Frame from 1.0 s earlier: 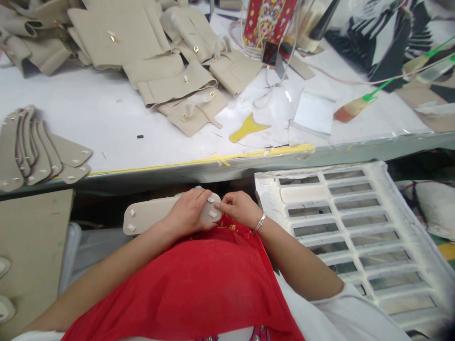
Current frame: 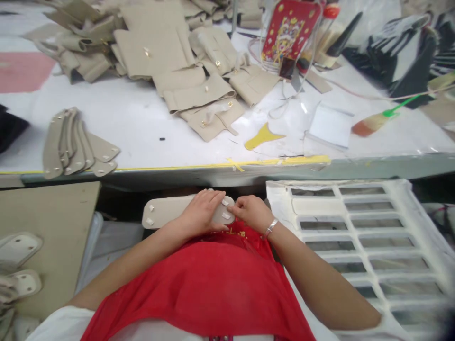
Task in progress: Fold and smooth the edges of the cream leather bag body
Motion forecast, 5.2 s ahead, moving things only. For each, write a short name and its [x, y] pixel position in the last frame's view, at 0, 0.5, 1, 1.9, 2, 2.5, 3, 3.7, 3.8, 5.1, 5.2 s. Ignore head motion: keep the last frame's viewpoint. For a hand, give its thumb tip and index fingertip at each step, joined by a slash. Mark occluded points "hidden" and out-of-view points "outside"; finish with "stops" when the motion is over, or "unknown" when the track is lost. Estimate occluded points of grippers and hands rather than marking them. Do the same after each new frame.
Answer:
left hand: [226, 230]/[228, 196] [146, 211]/[144, 219] [147, 207]/[144, 215] [146, 209]/[145, 215] [146, 209]/[145, 215] [148, 210]/[143, 212] [179, 232]/[180, 195] [184, 231]/[181, 198] [184, 229]/[181, 198] [182, 215]/[181, 200] [182, 215]/[181, 199]
right hand: [230, 208]/[239, 218] [224, 207]/[236, 218] [221, 206]/[235, 217] [152, 223]/[157, 204] [152, 223]/[156, 204] [152, 225]/[155, 202] [200, 231]/[198, 196] [193, 227]/[199, 197] [193, 227]/[199, 196] [194, 230]/[199, 197] [194, 232]/[197, 197]

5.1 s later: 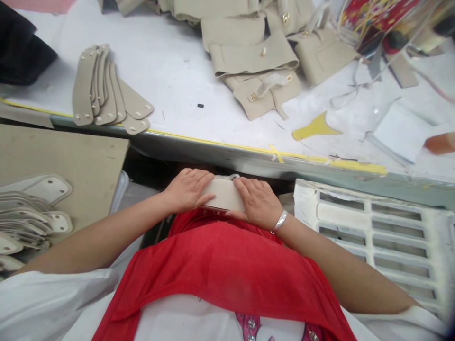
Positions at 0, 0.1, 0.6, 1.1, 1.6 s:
cream leather bag body with oval base: [223, 193] [222, 193] [220, 194] [221, 193] [215, 188]
left hand: [214, 195]/[213, 179] [213, 196]/[213, 179] [211, 211]/[224, 188] [210, 209]/[223, 190] [196, 204]/[195, 184]
right hand: [226, 214]/[234, 181] [225, 216]/[232, 180] [227, 213]/[227, 181] [229, 215]/[224, 187] [223, 208]/[224, 175]

